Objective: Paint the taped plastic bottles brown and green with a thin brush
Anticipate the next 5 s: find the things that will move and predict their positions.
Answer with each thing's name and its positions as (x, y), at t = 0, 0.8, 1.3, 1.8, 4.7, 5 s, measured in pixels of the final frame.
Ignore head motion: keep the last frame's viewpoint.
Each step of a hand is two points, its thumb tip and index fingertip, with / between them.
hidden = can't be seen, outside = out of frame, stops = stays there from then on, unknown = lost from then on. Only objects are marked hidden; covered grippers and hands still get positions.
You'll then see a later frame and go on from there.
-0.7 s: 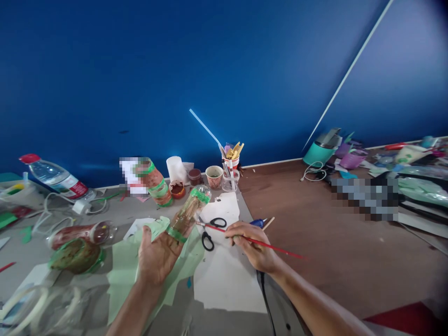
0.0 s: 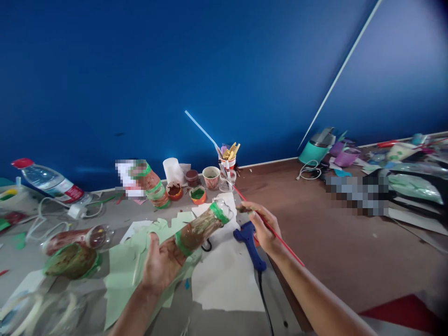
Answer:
clear bottle section with green tape bands and brown paint: (202, 227) (209, 235) (212, 235) hidden (194, 223) (193, 221)
thin red paintbrush: (267, 225) (256, 228) (257, 226) (265, 221) (262, 239) (261, 238)
left hand: (155, 229)/(190, 227) (172, 242)/(198, 237) unknown
right hand: (251, 213)/(243, 204) (238, 222)/(231, 208) (242, 216)/(234, 207) (257, 209)/(242, 202) (249, 233)/(239, 235) (248, 231)/(238, 234)

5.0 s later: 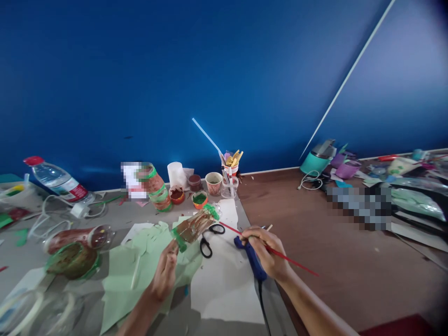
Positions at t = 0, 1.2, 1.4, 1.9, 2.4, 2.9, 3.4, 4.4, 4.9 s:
thin red paintbrush: (263, 245) (258, 258) (260, 253) (261, 249) (263, 253) (265, 253) (266, 252) (264, 248) (260, 247)
left hand: (172, 251)/(184, 228) (184, 268)/(187, 240) (188, 269)/(191, 238) (194, 274)/(194, 236) (202, 277)/(200, 235) (205, 282)/(204, 246) (206, 281)/(204, 244) (191, 269)/(197, 235) (152, 234)/(183, 222)
right hand: (250, 238)/(240, 240) (244, 249)/(234, 250) (246, 244)/(237, 245) (246, 242)/(237, 240) (246, 245)/(236, 244) (248, 243)/(238, 244) (249, 244)/(239, 244) (250, 241)/(241, 241) (250, 240)/(241, 240)

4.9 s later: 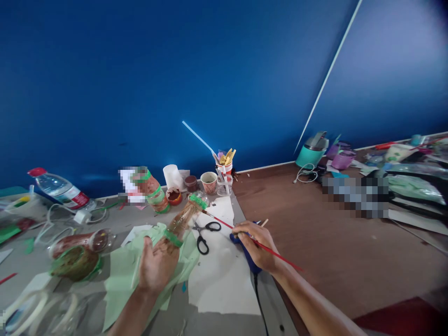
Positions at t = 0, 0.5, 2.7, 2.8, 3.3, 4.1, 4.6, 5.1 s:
thin red paintbrush: (251, 239) (250, 241) (245, 249) (244, 249) (243, 249) (245, 250) (248, 244) (239, 243)
right hand: (241, 233)/(232, 234) (241, 239)/(232, 236) (232, 246)/(222, 248) (233, 244)/(223, 245) (231, 244)/(221, 242) (235, 247)/(223, 246) (235, 240)/(226, 237) (236, 239)/(228, 241)

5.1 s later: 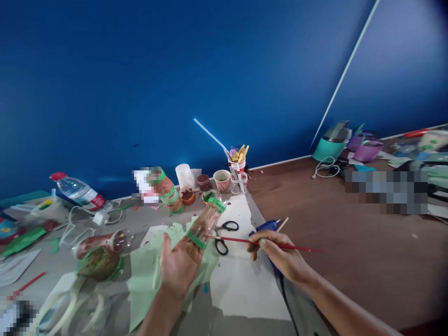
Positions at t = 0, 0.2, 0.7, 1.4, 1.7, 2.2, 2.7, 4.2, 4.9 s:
thin red paintbrush: (264, 244) (264, 237) (269, 234) (267, 235) (267, 233) (273, 225) (266, 227) (264, 228) (263, 233)
left hand: (167, 230)/(202, 221) (168, 232)/(201, 222) (174, 232)/(202, 221) (178, 236)/(205, 221) (180, 238)/(206, 221) (187, 236)/(205, 222) unknown
right hand: (260, 239)/(251, 242) (258, 232)/(251, 236) (260, 229)/(254, 234) (261, 227)/(254, 232) (261, 224)/(256, 230) (266, 220)/(260, 225) (263, 221)/(258, 225) (265, 220)/(259, 223) (262, 225)/(254, 230)

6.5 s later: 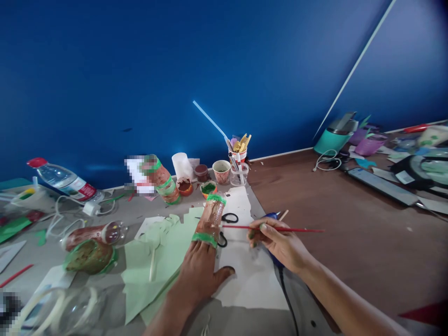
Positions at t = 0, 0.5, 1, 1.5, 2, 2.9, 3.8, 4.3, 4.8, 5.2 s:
thin red paintbrush: (269, 229) (279, 223) (277, 220) (279, 220) (281, 221) (277, 233) (277, 224) (269, 230) (276, 225) (269, 231)
left hand: (230, 268)/(217, 244) (234, 270)/(220, 243) (232, 270)/(220, 236) (223, 264)/(214, 226) (190, 250)/(206, 224) (163, 225)/(204, 211) (168, 223)/(207, 213) (169, 223)/(209, 215) (166, 223)/(203, 217) (166, 223)/(200, 219)
right hand: (263, 226)/(255, 227) (268, 217)/(261, 215) (270, 214)/(263, 214) (276, 217)/(267, 216) (273, 214)/(266, 216) (270, 230)/(259, 233) (269, 222)/(260, 224) (262, 226)/(255, 230) (268, 223)/(260, 224) (267, 226)/(258, 229)

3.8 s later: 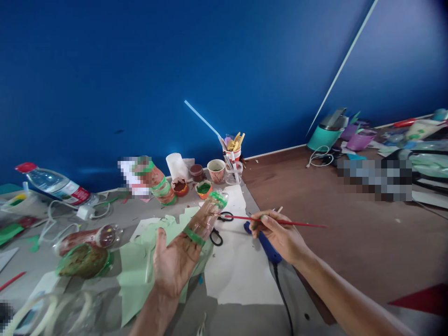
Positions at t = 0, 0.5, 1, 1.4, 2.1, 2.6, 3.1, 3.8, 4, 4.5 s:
thin red paintbrush: (269, 221) (261, 227) (268, 221) (261, 228) (261, 220) (276, 221) (271, 239) (268, 242) (267, 238) (270, 239)
left hand: (162, 224)/(202, 213) (163, 224)/(203, 214) (160, 225)/(198, 217) (160, 225)/(195, 219) (160, 225)/(194, 218) (162, 225)/(196, 215) (160, 225)/(191, 217) (164, 227)/(191, 216) stops
right hand: (261, 219)/(253, 222) (255, 224)/(248, 227) (261, 220)/(253, 222) (259, 223)/(251, 226) (260, 217)/(253, 220) (262, 219)/(253, 218) (257, 236)/(246, 233) (254, 239)/(242, 237) (254, 236)/(242, 232) (256, 235)/(244, 232)

